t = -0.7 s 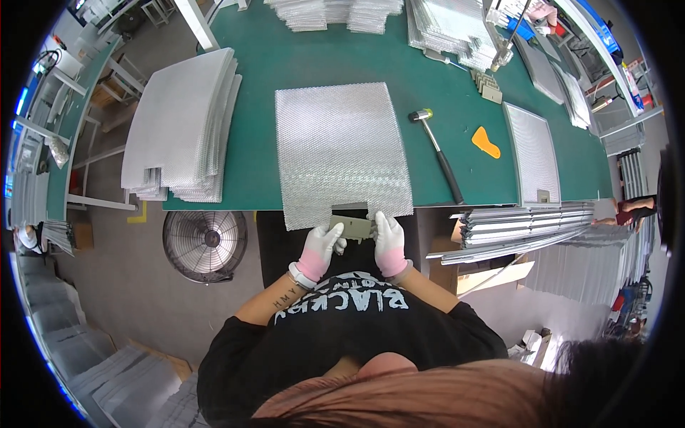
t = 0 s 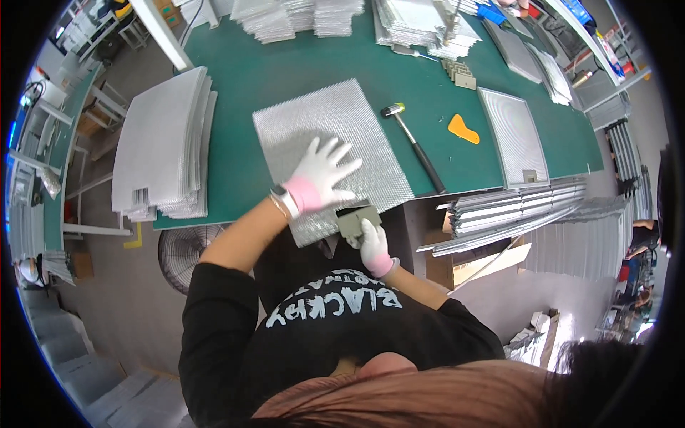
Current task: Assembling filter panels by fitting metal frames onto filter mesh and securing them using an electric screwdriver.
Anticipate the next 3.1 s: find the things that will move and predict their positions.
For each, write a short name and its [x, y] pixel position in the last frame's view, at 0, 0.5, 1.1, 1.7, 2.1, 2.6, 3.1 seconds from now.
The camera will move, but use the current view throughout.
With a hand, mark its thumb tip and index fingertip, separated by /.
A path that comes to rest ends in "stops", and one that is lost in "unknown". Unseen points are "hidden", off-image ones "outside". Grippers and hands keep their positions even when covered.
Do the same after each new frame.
silver filter mesh sheet: [330, 156] [334, 176] [331, 160] [334, 178] [336, 177] [339, 162] [318, 111]
gray-green plastic latch: [358, 221] [374, 230] [354, 217] [367, 235] [362, 235] [370, 212] [334, 157]
left hand: [353, 197]/[359, 166] [365, 216]/[370, 186] [361, 196]/[360, 169] [369, 214]/[372, 184] [366, 216]/[375, 187] [367, 221]/[372, 186] [332, 170]/[341, 142]
right hand: [365, 221]/[350, 228] [377, 217]/[373, 214] [360, 208]/[348, 207] [371, 222]/[366, 218] [371, 217]/[361, 220] [392, 231]/[390, 231] [448, 281]/[447, 282]

